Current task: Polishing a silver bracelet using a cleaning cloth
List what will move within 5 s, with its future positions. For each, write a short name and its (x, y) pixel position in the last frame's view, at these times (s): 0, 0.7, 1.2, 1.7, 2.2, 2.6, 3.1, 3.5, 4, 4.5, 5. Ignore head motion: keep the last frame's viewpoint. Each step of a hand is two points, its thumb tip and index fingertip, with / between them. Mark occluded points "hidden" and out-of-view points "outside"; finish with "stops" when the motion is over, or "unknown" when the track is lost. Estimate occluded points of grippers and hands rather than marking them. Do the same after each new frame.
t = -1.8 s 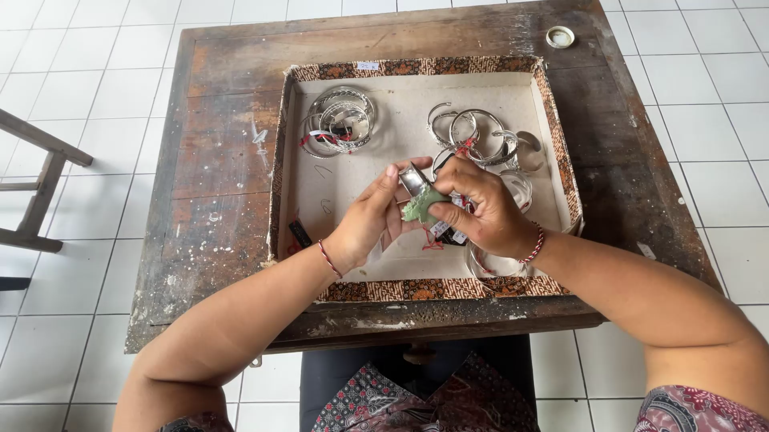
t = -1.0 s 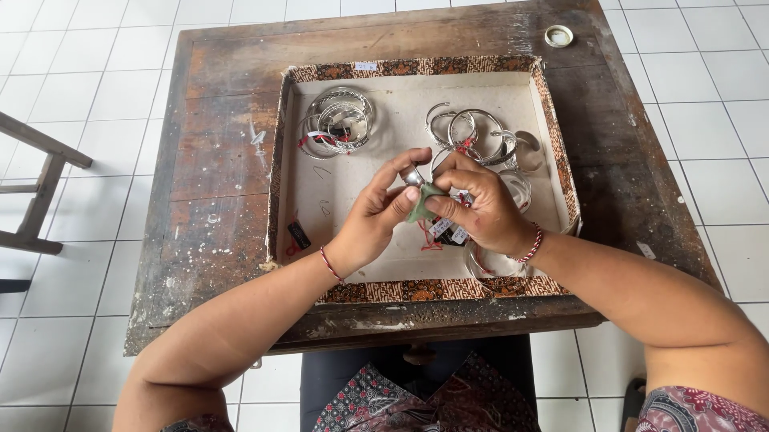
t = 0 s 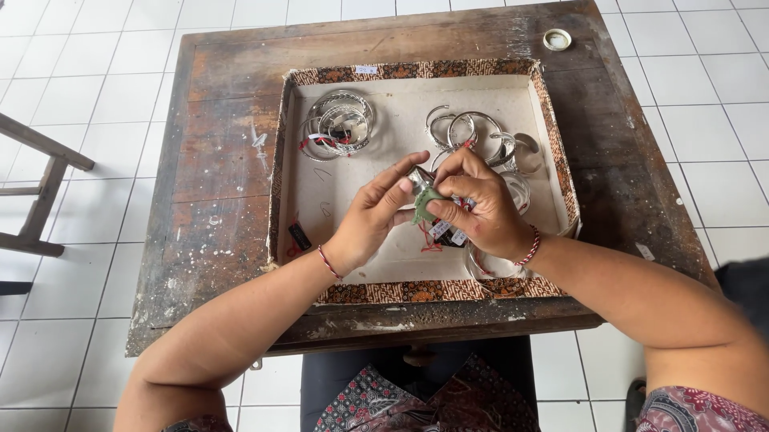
wide silver cuff bracelet: (421, 181) (420, 175) (418, 173) (419, 174) (418, 172) (417, 169) (419, 172) (415, 170) (421, 216) (429, 222) (433, 216)
small green polishing cloth: (427, 204) (427, 199) (434, 185) (435, 187) (435, 185) (433, 186) (427, 194) (425, 200) (434, 192) (433, 196) (422, 204)
left hand: (409, 181)/(421, 157) (427, 201)/(417, 153) (435, 210)/(413, 144) (426, 202)/(415, 147) (417, 192)/(413, 143) (422, 194)/(414, 139) (433, 209)/(418, 145) (409, 190)/(406, 147) (413, 210)/(434, 169) (420, 207)/(443, 182) (438, 243)/(439, 182)
right hand: (429, 203)/(436, 207) (430, 192)/(441, 207) (440, 179)/(443, 195) (441, 177)/(449, 191) (444, 178)/(448, 192) (440, 181)/(439, 195) (434, 193)/(433, 198) (433, 200)/(432, 194) (441, 190)/(451, 175) (439, 195)/(446, 189) (431, 207)/(438, 201)

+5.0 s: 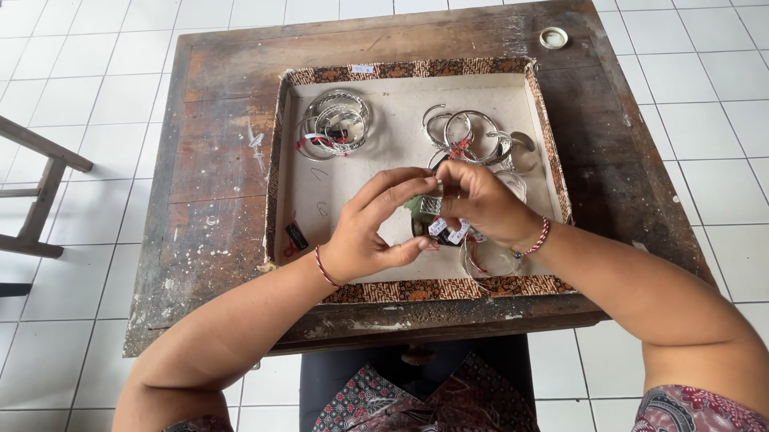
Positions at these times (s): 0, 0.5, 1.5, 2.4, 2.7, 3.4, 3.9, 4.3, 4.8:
small green polishing cloth: (417, 203) (420, 192) (425, 207) (427, 201) (428, 190) (418, 189) (422, 189) stops
left hand: (432, 241)/(432, 180) (425, 229)/(430, 173) (438, 240)/(437, 190) (421, 212)/(435, 188) (423, 219)/(425, 177) (426, 221)/(428, 176) (430, 222)/(428, 186) (439, 231)/(427, 174) (436, 228)/(427, 175)
right hand: (426, 205)/(433, 199) (429, 194)/(442, 187) (432, 203)/(442, 200) (434, 198)/(446, 199) (433, 185)/(443, 173) (432, 189)/(445, 186) (427, 198)/(445, 191) (430, 197)/(447, 196) (431, 194)/(443, 189)

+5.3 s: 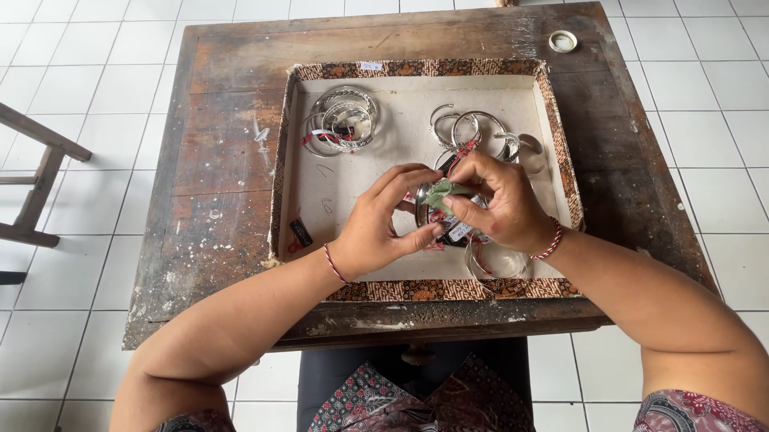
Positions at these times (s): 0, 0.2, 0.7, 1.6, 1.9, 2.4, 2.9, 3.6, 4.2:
wide silver cuff bracelet: (428, 206) (426, 208) (425, 190) (433, 188) (425, 178) (426, 184) (429, 187) (436, 195) (429, 183)
small green polishing cloth: (441, 193) (436, 192) (437, 205) (428, 209) (438, 203) (438, 207) (439, 214) (428, 221) (439, 208)
left hand: (442, 227)/(437, 174) (444, 230)/(436, 176) (435, 215)/(426, 161) (434, 214)/(434, 156) (432, 207)/(422, 143) (434, 214)/(427, 150) (436, 217)/(431, 153) (440, 221)/(440, 168) (435, 218)/(432, 152)
right hand: (443, 200)/(451, 189) (440, 197)/(450, 191) (443, 203)/(437, 192) (430, 207)/(430, 206) (438, 206)/(435, 199) (437, 210)/(435, 205) (433, 214)/(431, 206) (426, 224)/(427, 216) (439, 206)/(433, 202)

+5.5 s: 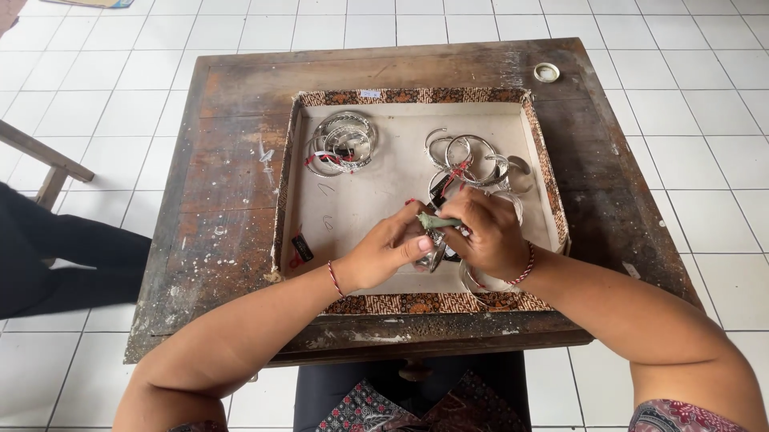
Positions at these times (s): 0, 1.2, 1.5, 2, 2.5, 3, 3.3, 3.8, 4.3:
wide silver cuff bracelet: (431, 245) (434, 224) (431, 233) (435, 225) (434, 223) (432, 226) (431, 222) (432, 227) (431, 220)
small green polishing cloth: (437, 222) (424, 214) (440, 211) (421, 216) (424, 210) (418, 219) (425, 212) (436, 203) (437, 202)
left hand: (431, 243)/(439, 229) (444, 260)/(434, 196) (431, 236)/(437, 208) (444, 255)/(434, 198) (442, 259)/(431, 197) (442, 261)/(431, 201) (438, 260)/(427, 197) (431, 252)/(425, 198) (432, 253)/(422, 196)
right hand: (431, 221)/(437, 217) (431, 208)/(443, 195) (432, 212)/(440, 203) (428, 214)/(434, 209) (430, 208)/(437, 194) (424, 222)/(432, 210) (427, 209)/(438, 199) (431, 203)/(441, 194) (431, 203)/(437, 193)

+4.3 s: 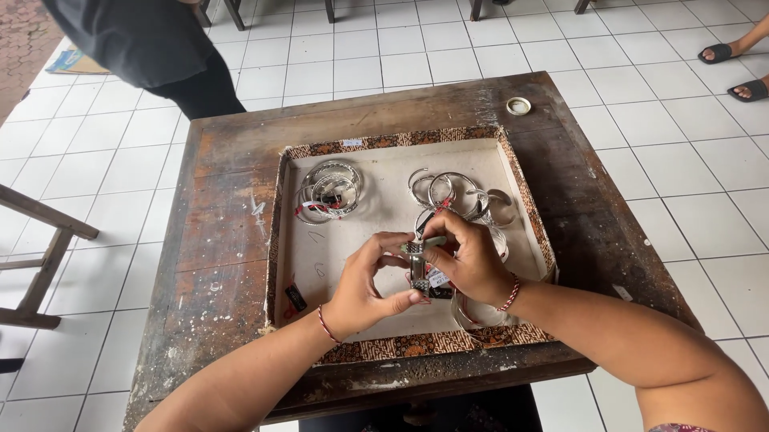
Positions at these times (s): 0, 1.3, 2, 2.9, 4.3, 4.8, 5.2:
left hand: (421, 297)/(407, 240) (388, 252)/(407, 235) (390, 248)/(420, 252) (394, 250)/(418, 242) (391, 244)/(415, 241) (398, 252)/(418, 253) (394, 250)/(415, 247)
right hand: (418, 246)/(423, 236) (415, 244)/(423, 246) (415, 244)/(430, 258) (417, 246)/(429, 251) (420, 243)/(432, 257) (418, 245)/(431, 252) (417, 250)/(427, 250)

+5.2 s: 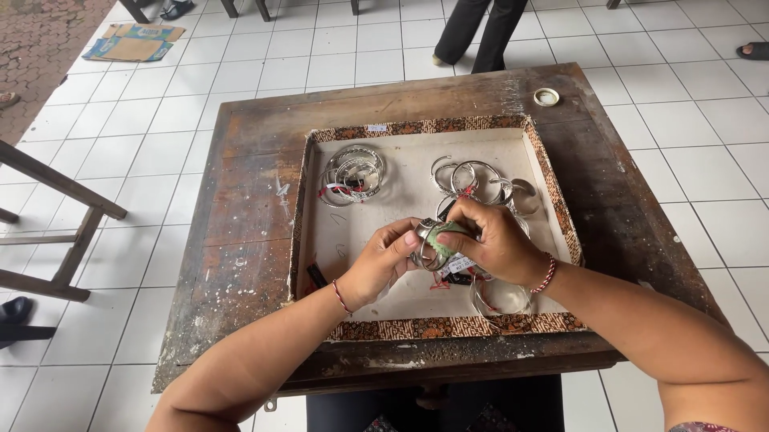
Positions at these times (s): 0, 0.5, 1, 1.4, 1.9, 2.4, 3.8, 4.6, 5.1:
small green polishing cloth: (445, 236) (448, 237) (446, 232) (443, 227) (452, 218) (448, 224) (439, 232) (444, 234) (441, 223)
left hand: (417, 234)/(437, 233) (427, 244)/(442, 220) (429, 256)/(427, 208) (419, 237)/(429, 199) (438, 264)/(438, 208) (436, 266)/(433, 204) (441, 280)/(434, 220) (422, 255)/(442, 234) (429, 268)/(430, 223)
right hand: (439, 234)/(449, 234) (445, 224)/(455, 230) (442, 226)/(448, 222) (447, 220)/(453, 231) (453, 209)/(454, 216) (450, 211)/(452, 219) (439, 231)/(448, 229) (442, 238)/(451, 233) (442, 225)/(451, 224)

